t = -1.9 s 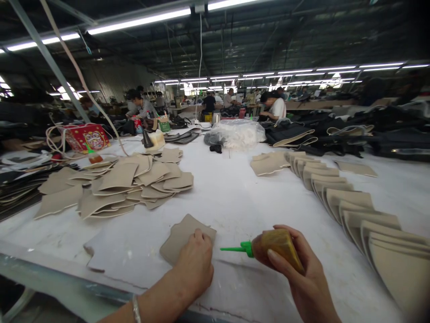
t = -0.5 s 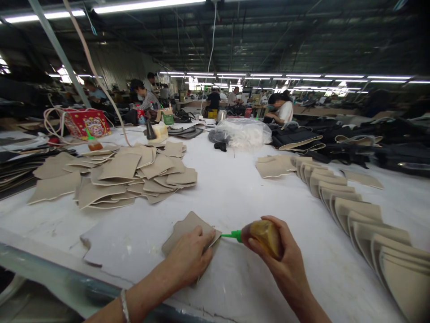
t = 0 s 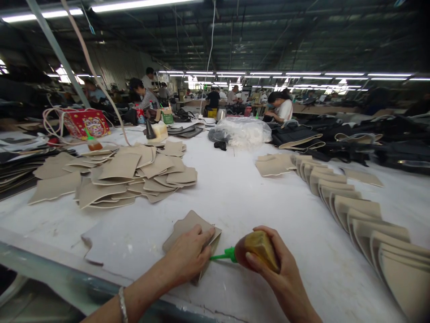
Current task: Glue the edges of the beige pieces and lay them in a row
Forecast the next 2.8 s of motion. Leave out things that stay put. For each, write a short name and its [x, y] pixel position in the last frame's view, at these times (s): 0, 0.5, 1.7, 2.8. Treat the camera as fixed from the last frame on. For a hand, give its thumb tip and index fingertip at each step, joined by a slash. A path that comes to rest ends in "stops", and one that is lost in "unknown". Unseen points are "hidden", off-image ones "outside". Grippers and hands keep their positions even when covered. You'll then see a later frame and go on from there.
glue bottle with green nozzle: [256, 251] [259, 256] [255, 267] [269, 236]
right hand: [250, 249]/[258, 231] [251, 260]/[259, 240] [251, 273]/[254, 246] [261, 242]/[269, 223]

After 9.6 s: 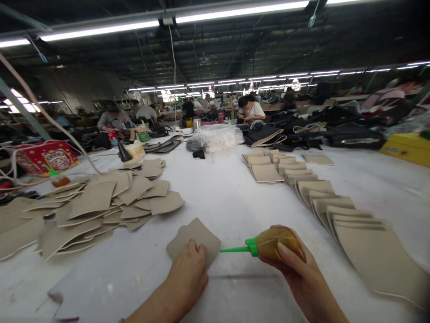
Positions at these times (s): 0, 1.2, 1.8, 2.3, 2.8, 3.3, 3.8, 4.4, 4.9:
glue bottle with green nozzle: [277, 247] [232, 233] [226, 227] [231, 231] [231, 231] [225, 255] [230, 250] [230, 247] [236, 229]
beige folded piece: [193, 241] [175, 239] [173, 237] [174, 237] [174, 238] [175, 240] [176, 240] stops
left hand: [199, 271]/[204, 260] [193, 244]/[206, 230] [193, 243]/[204, 233] [194, 244]/[205, 232] [193, 245]/[203, 230] [193, 246]/[201, 230] [194, 246]/[201, 231] stops
right hand: [279, 244]/[274, 228] [223, 240]/[230, 215] [219, 232]/[226, 213] [223, 232]/[231, 215] [225, 236]/[232, 220] [222, 254]/[227, 233] [225, 256]/[231, 233] [226, 250]/[232, 229] [230, 234]/[237, 217]

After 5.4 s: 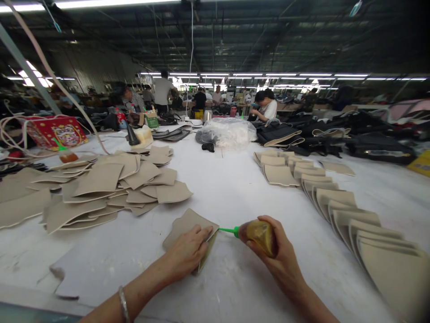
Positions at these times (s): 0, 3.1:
beige folded piece: [188, 231] [286, 173]
left hand: [207, 240]/[215, 228] [185, 180]/[177, 174]

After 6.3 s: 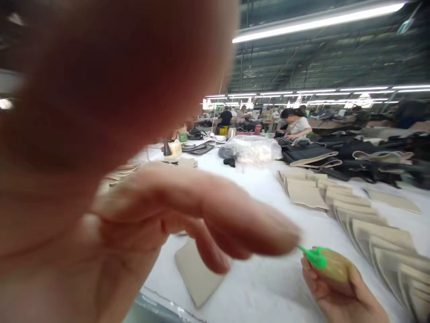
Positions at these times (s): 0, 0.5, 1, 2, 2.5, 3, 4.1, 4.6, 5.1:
glue bottle with green nozzle: [335, 270] [315, 274] [289, 284] [242, 256] [249, 259] [251, 255] [243, 284] [250, 273] [256, 255]
beige folded piece: [200, 272] [195, 255] [189, 249] stops
right hand: [347, 265]/[330, 256] [326, 268]/[315, 256] [289, 282]/[291, 259] [235, 261]/[244, 238] [241, 258]/[251, 239] [243, 261]/[254, 242] [239, 287]/[248, 259] [243, 278]/[252, 253] [247, 260]/[258, 242]

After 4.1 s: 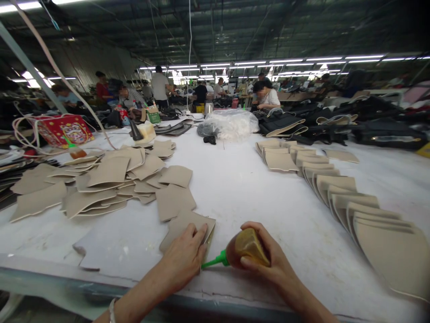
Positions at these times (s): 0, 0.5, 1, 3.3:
glue bottle with green nozzle: [247, 249] [251, 238] [254, 221] hidden
left hand: [204, 242]/[207, 227] [204, 243]/[209, 227] [202, 240]/[210, 225] [227, 194]/[221, 180]
right hand: [243, 253]/[247, 227] [246, 244]/[249, 221] [247, 228]/[254, 210] unknown

